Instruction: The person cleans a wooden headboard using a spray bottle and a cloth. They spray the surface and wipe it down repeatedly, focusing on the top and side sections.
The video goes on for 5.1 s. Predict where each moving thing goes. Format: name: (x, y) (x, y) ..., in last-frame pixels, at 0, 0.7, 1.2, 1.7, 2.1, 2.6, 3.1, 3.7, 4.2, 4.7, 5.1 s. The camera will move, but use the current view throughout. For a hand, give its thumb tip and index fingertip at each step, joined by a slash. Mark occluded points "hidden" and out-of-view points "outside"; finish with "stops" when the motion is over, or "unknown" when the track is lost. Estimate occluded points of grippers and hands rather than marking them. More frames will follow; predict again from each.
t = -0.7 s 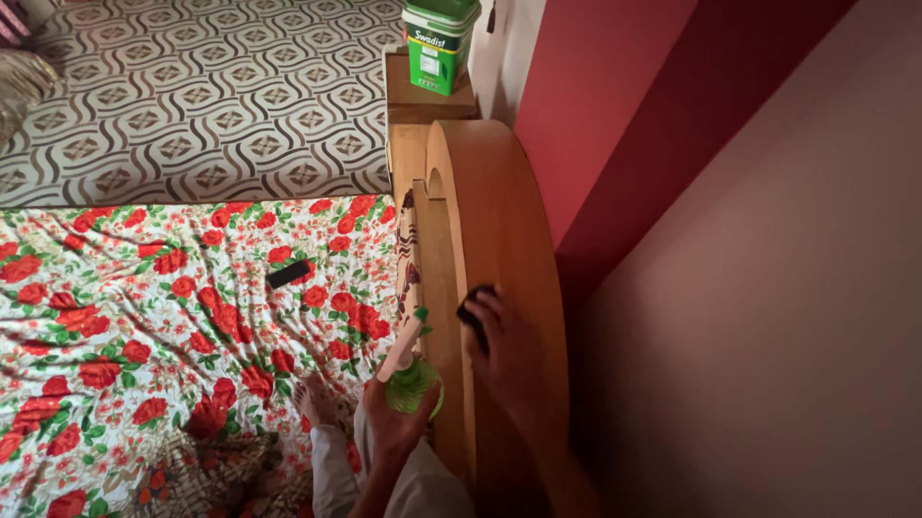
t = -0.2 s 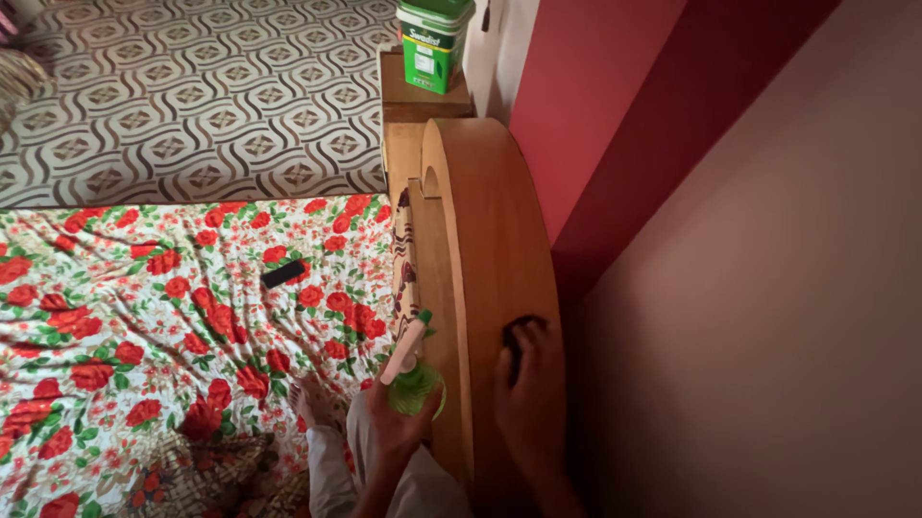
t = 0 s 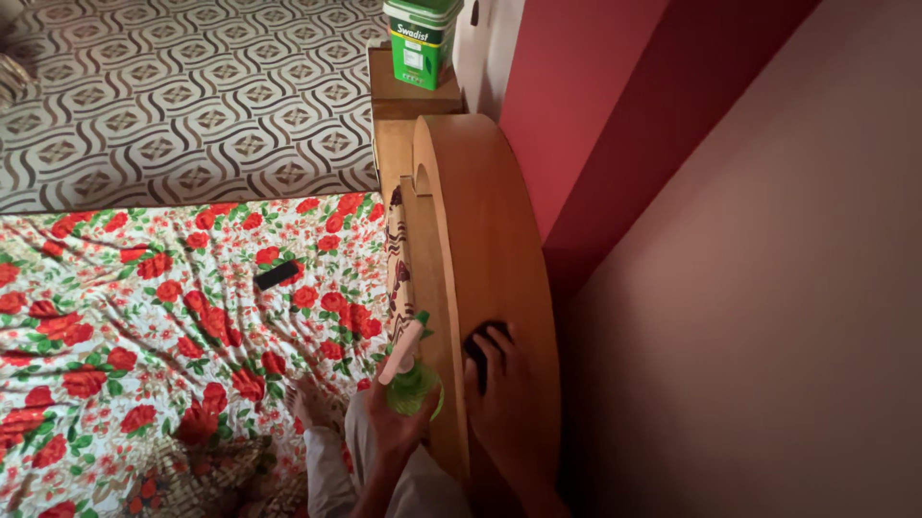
green spray bottle: (409, 376) (390, 376) (400, 364) (409, 367) (402, 369) (408, 376) (403, 375) (408, 377) stops
black cloth: (486, 345) (516, 336) (484, 285) (479, 331) (520, 287) (470, 330) (516, 308) (470, 296) (512, 342) (477, 307) (523, 340)
right hand: (468, 362)/(479, 336) (499, 348)/(515, 326) (475, 300)/(481, 278) (463, 347)/(474, 319) (505, 293)/(518, 273) (460, 352)/(468, 321) (500, 316)/(513, 294) (461, 313)/(467, 284) (497, 358)/(511, 334) (474, 331)/(474, 302) (510, 358)/(521, 329)

